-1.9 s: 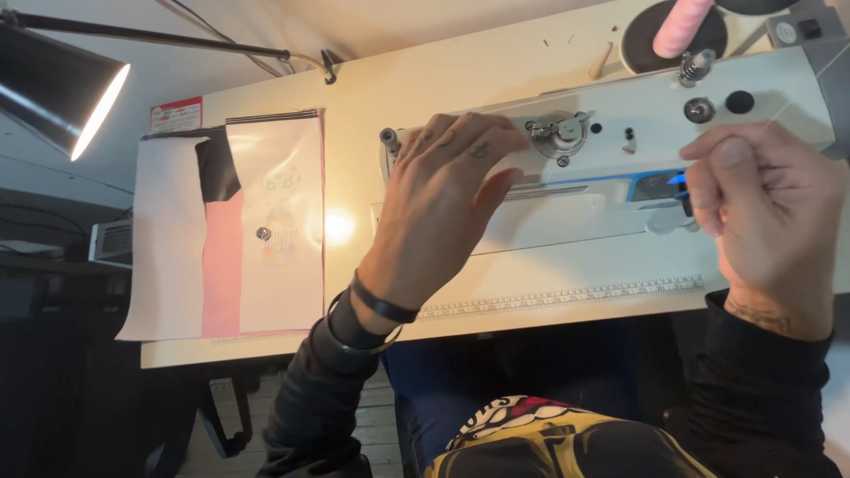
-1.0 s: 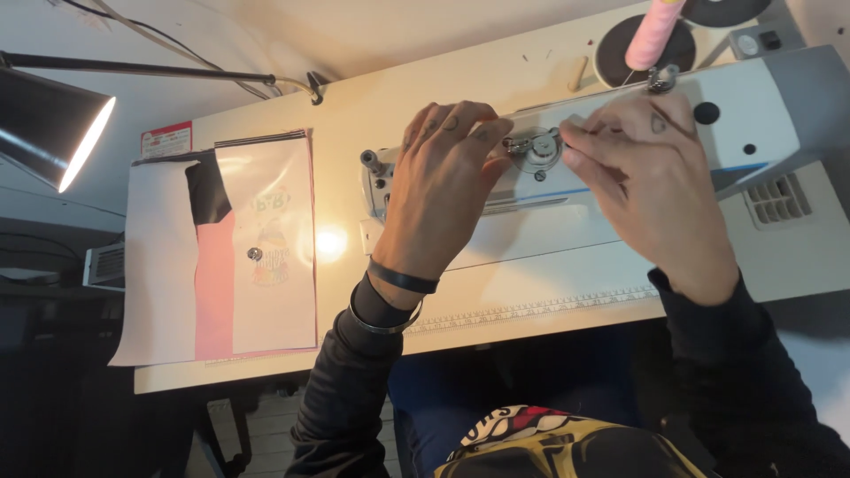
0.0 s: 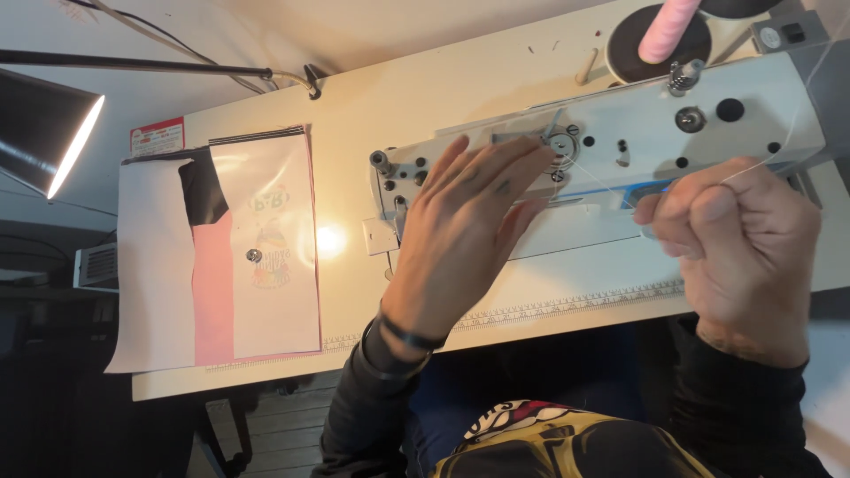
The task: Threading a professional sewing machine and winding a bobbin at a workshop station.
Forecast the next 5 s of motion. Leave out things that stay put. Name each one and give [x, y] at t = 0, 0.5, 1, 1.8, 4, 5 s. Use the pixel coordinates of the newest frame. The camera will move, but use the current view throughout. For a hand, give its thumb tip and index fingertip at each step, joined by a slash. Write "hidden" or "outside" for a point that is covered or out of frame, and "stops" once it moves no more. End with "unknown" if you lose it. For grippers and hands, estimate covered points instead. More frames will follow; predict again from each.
small metal bobbin: [562, 146] [562, 146] [585, 164] hidden outside outside
strand of pink thread: [635, 194] [695, 223] [708, 222] [742, 220] outside outside
left hand: [537, 204]/[544, 157] [505, 194]/[499, 141] [573, 164]/[578, 136] [608, 86]/[590, 38] outside outside
right hand: [707, 181]/[681, 220] [791, 263]/[793, 271] outside [768, 225]/[741, 243] unknown

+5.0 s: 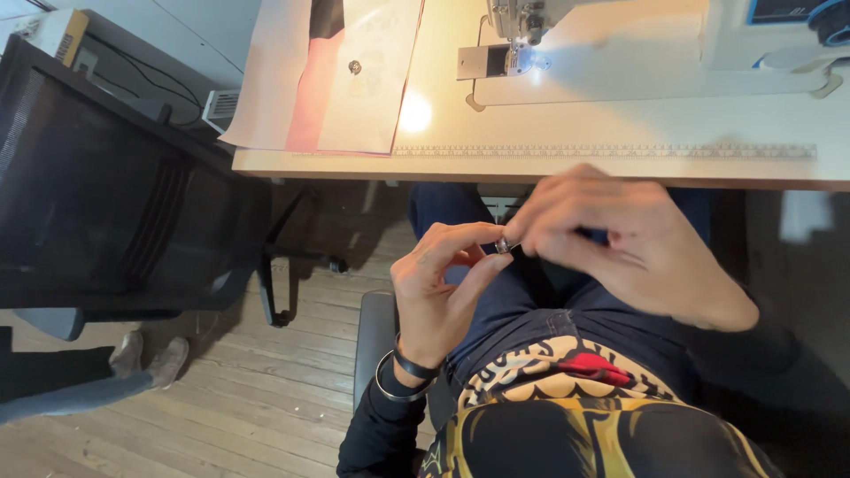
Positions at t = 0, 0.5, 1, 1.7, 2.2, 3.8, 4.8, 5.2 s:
small metal bobbin: [503, 244] [506, 247] [480, 223] [506, 242] [519, 240] [553, 294] [528, 236] [580, 166]
strand of pink thread: [515, 244] [556, 216] [540, 210] [547, 225] [560, 228] [595, 270] [571, 213] [599, 201]
left hand: [504, 258]/[495, 231] [507, 260]/[500, 235] [485, 239]/[477, 212] [504, 258]/[498, 228] [510, 255]/[506, 225] [551, 307]/[546, 284] [514, 249]/[519, 219] [575, 175]/[579, 144]
right hand: [538, 244]/[536, 244] [607, 222]/[605, 222] [822, 284]/[812, 276] [527, 266]/[526, 253] [620, 233]/[618, 230] [756, 226]/[748, 249] unknown

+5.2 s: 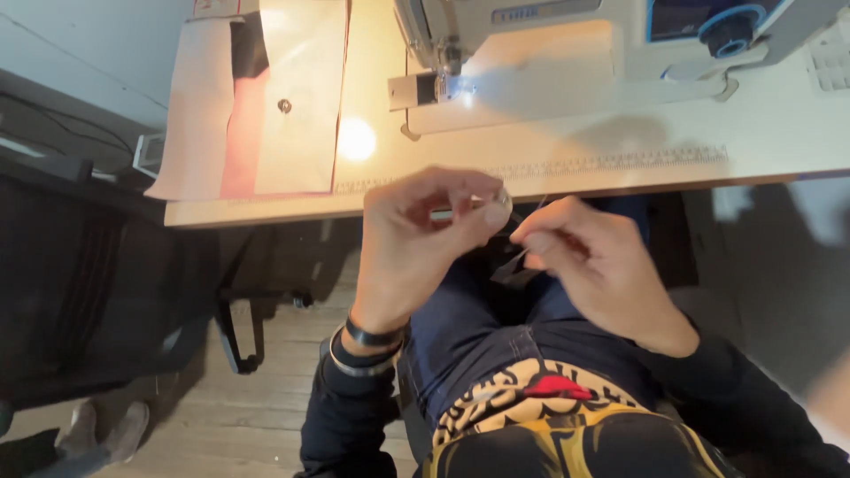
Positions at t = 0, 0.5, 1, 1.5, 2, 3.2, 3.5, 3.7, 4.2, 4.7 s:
small metal bobbin: [502, 200] outside outside stops
strand of pink thread: [526, 228] outside outside [586, 0] [592, 9] [608, 126] [624, 125] [649, 100] [707, 91] [692, 119]
left hand: [498, 210]/[498, 181] outside outside outside outside [498, 137]/[502, 115] [448, 191]/[450, 168] [366, 250]/[365, 230] [395, 317]/[396, 297] [418, 306]/[425, 283]
right hand: [533, 239]/[526, 233] [607, 47]/[600, 47] [597, 29]/[586, 41] [593, 51]/[580, 61] [601, 77]/[586, 89] [625, 122]/[608, 137] [630, 138]/[612, 150] [655, 133]/[635, 149] [682, 130]/[655, 151] [674, 143]/[648, 164]

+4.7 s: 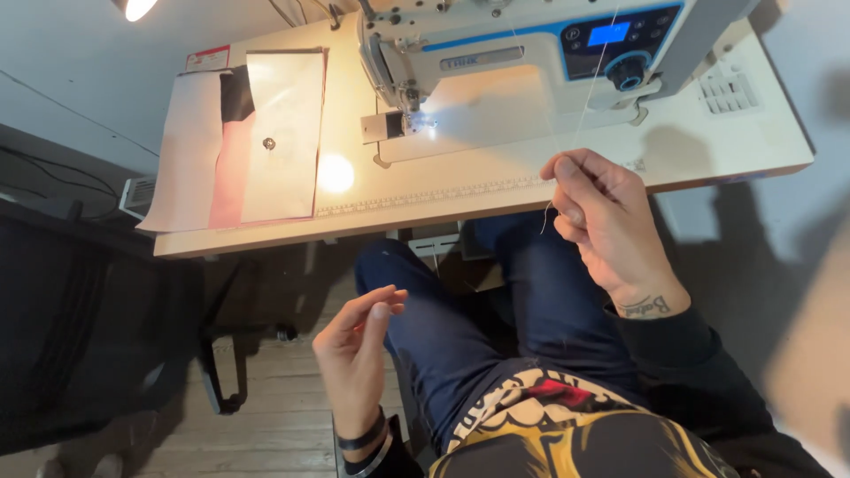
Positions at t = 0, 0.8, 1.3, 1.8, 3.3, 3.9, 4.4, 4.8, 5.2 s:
strand of pink thread: [571, 143] [561, 156] [549, 124] [528, 126] [536, 133] [505, 52] [512, 48] [518, 49] [526, 25]
left hand: [380, 305]/[386, 286] [505, 234]/[513, 219] [401, 239]/[409, 225] [498, 137]/[506, 82] [553, 178]/[554, 161] [540, 132]/[542, 111] [545, 104]/[537, 91] [535, 125]/[533, 105] [521, 178]/[515, 163]
right hand: [561, 161]/[548, 178] [568, 179]/[574, 169] [565, 149]/[569, 147] [551, 168]/[536, 137] [585, 141]/[581, 123] [544, 65]/[540, 47] [500, 37]/[496, 19] [545, 49]/[527, 39] [539, 48]/[527, 45]

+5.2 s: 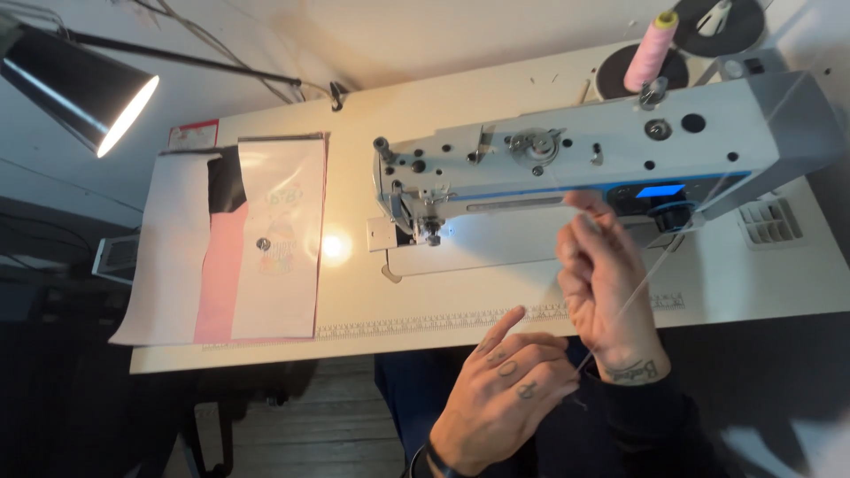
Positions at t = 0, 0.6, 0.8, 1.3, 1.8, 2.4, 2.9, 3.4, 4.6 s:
strand of pink thread: [571, 202] [587, 210] [584, 210] [579, 210] [585, 208] [604, 204] [622, 191] [616, 194] [616, 198]
left hand: [572, 386]/[568, 375] [512, 391]/[514, 392] [461, 371]/[479, 374] [402, 300]/[429, 306] [399, 293]/[422, 299] [393, 296]/[417, 303] [389, 301]/[412, 307] stops
right hand: [581, 216]/[566, 206] [603, 215]/[591, 227] [600, 216]/[586, 228] [599, 221]/[584, 233] [606, 220]/[592, 231] [630, 213]/[613, 225] [650, 199]/[639, 207] [643, 202]/[634, 210] [643, 206]/[631, 213]

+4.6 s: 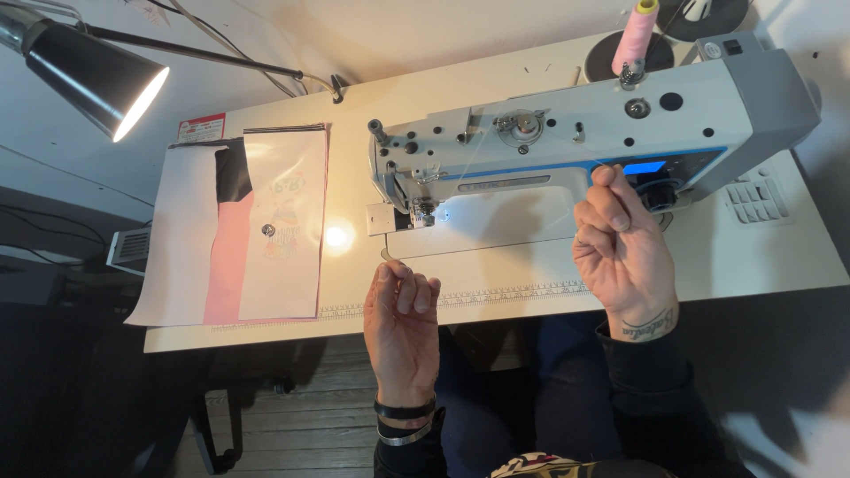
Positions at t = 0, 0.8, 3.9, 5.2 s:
strand of pink thread: [594, 167] [594, 167] [557, 184] [557, 185]
right hand: [619, 174]/[607, 180] [616, 175]/[606, 181] [570, 200]/[562, 206] [572, 229]/[560, 208]

